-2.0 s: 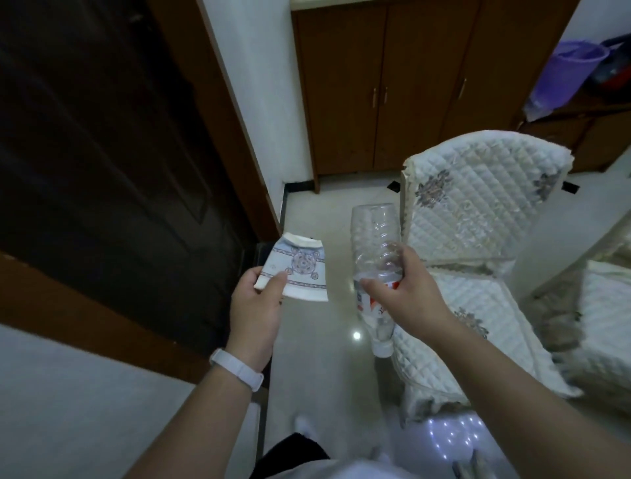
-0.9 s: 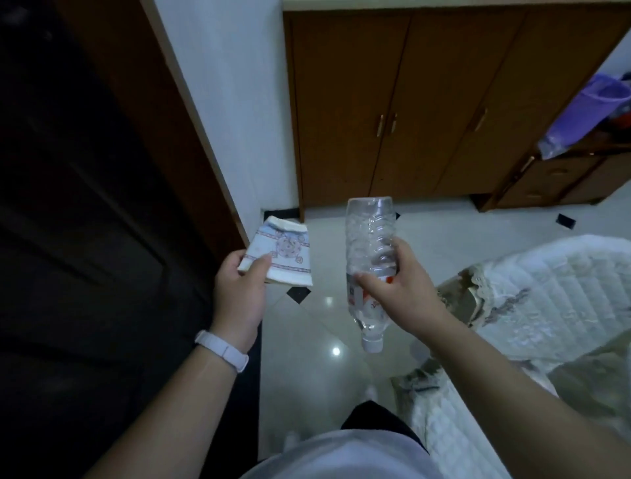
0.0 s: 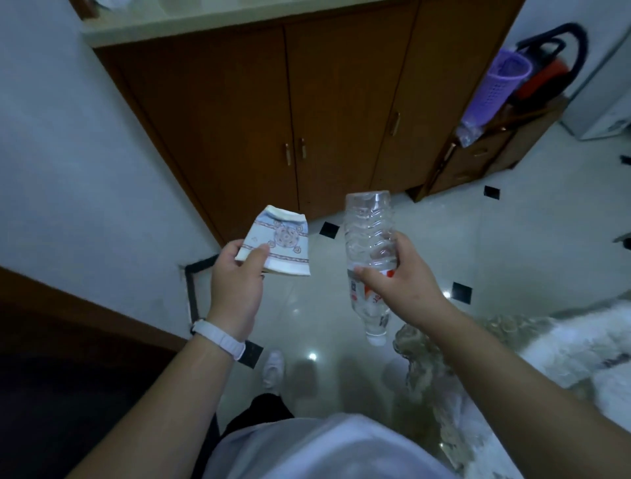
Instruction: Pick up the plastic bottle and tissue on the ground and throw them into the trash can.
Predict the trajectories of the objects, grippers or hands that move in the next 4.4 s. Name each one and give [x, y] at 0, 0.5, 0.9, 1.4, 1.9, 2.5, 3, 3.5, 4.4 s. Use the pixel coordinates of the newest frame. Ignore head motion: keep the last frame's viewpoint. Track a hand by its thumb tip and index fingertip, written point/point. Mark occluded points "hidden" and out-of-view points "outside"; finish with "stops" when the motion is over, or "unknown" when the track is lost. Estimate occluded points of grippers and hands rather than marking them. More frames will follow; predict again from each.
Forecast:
flattened paper cup with blue and purple pattern: [280, 241] [286, 142] [364, 122] [482, 90] [546, 76] [621, 76] outside outside outside
ribbed clear plastic bottle with red and white label: [372, 264] [345, 162] [434, 144] [555, 124] [613, 101] outside outside outside outside
left hand: [262, 243]/[263, 239] [275, 141]/[277, 140] [355, 120]/[357, 118] [473, 87]/[474, 84] [539, 71]/[539, 73] [614, 71]/[615, 69] outside outside outside
right hand: [355, 267]/[373, 235] [332, 166]/[356, 142] [419, 137]/[453, 134] [543, 119]/[574, 112] [595, 95]/outside outside outside outside outside

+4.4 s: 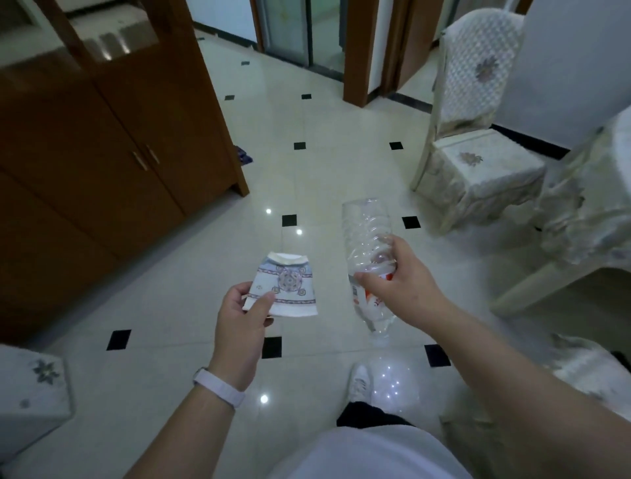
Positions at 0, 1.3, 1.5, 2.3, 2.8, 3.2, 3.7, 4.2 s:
flattened paper cup with blue and purple pattern: [285, 285] [322, 73] [331, 62] [373, 14] outside outside outside outside
ribbed clear plastic bottle with red and white label: [370, 264] [376, 74] [384, 71] [413, 32] outside outside outside outside
left hand: [269, 292]/[265, 285] [314, 73]/[313, 71] [323, 61]/[322, 60] [367, 14]/[365, 11] outside outside outside outside
right hand: [355, 272]/[376, 235] [364, 72]/[376, 60] [373, 65]/[386, 57] [406, 22]/[419, 19] outside outside outside outside

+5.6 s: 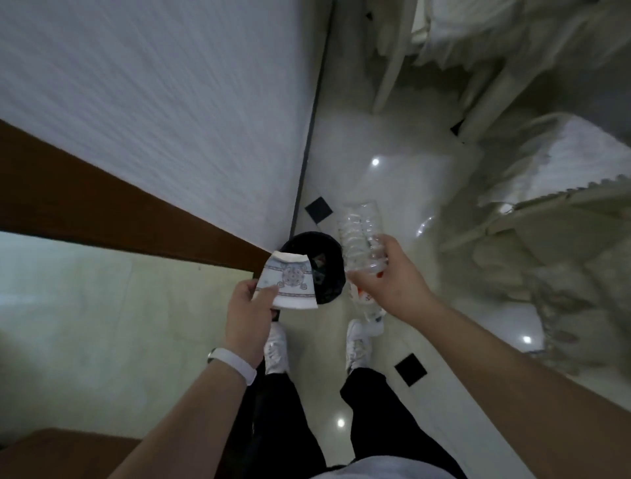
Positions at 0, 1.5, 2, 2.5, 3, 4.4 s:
ribbed clear plastic bottle with red and white label: [364, 265] [304, 255] hidden hidden hidden hidden
left hand: [274, 286]/[272, 282] [302, 266]/[302, 256] [300, 273]/[303, 255] [382, 332]/[395, 291] outside unknown
right hand: [350, 273]/[369, 241] [319, 262]/[326, 253] [321, 282]/[338, 274] [416, 384]/[448, 349] outside unknown

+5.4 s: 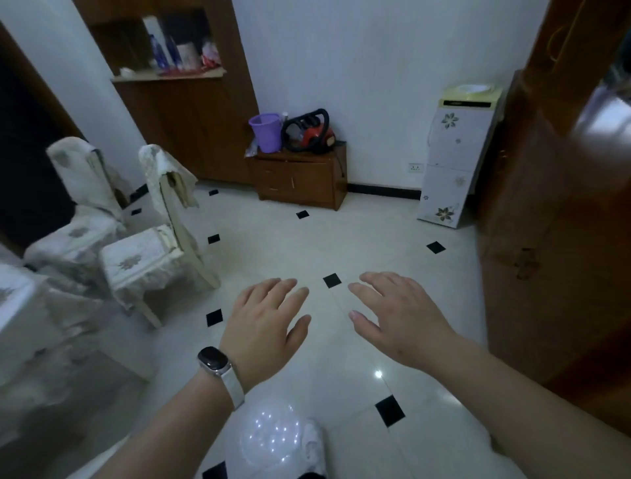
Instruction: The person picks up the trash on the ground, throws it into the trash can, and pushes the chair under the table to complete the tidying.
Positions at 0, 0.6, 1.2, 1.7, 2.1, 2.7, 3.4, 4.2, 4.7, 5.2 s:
left hand: [303, 317]/[299, 295] [274, 197]/[275, 189] [267, 154]/[266, 149] [265, 123]/[261, 122] [251, 117]/[247, 115] [228, 102]/[227, 101] [214, 92]/[210, 93] [154, 100]/[151, 101] [136, 104]/[131, 105] [113, 99]/[108, 100]
right hand: [357, 311]/[359, 291] [303, 192]/[309, 184] [287, 152]/[290, 148] [281, 120]/[280, 119] [262, 112]/[262, 112] [243, 96]/[244, 95] [225, 84]/[222, 86] [165, 92]/[164, 95] [145, 97]/[144, 100] [120, 92]/[118, 97]

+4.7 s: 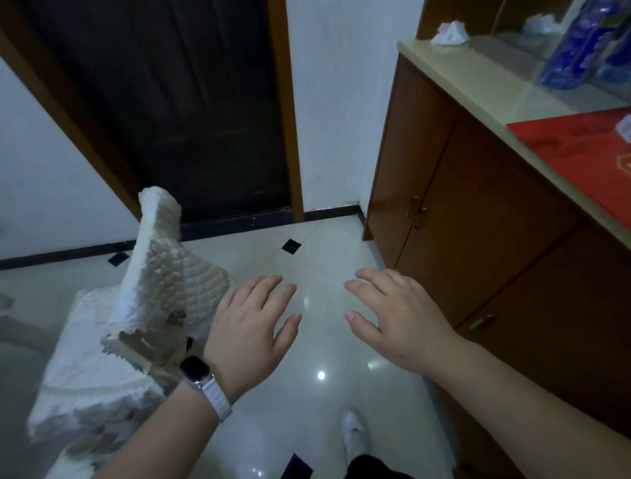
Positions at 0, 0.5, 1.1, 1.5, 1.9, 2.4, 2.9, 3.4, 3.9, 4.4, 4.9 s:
left hand: [292, 315]/[286, 291] [281, 197]/[271, 185] [234, 142]/[229, 139] [223, 110]/[218, 111] [219, 77]/[210, 77] [171, 77]/[160, 75] [58, 105]/[46, 107] [5, 125]/outside outside outside outside
right hand: [351, 311]/[348, 289] [322, 178]/[317, 175] [260, 121]/[261, 122] [247, 86]/[247, 90] [242, 63]/[238, 67] [191, 59]/[184, 67] [81, 78]/[77, 81] [24, 97]/[21, 103] outside outside outside

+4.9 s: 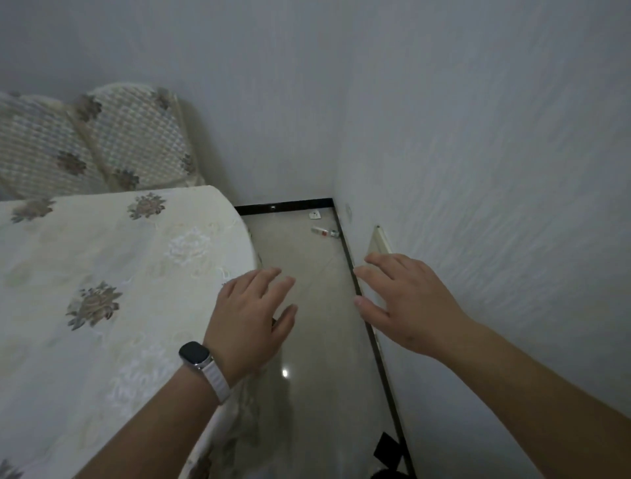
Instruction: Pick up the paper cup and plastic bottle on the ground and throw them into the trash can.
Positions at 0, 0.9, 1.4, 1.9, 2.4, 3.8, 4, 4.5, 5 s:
left hand: [289, 306]/[285, 285] [277, 165]/[269, 159] [279, 122]/[275, 118] [290, 102]/[289, 98] [300, 91]/[298, 90] [310, 189]/[310, 191] [310, 204]/[310, 205] [313, 216]/[310, 214] [314, 215]/[312, 212]
right hand: [361, 298]/[363, 276] [311, 153]/[310, 152] [299, 119]/[300, 116] [309, 107]/[312, 106] [312, 101]/[314, 105] [320, 197]/[326, 197] [321, 210]/[327, 210] [317, 232]/[324, 227] [317, 227]/[324, 224]

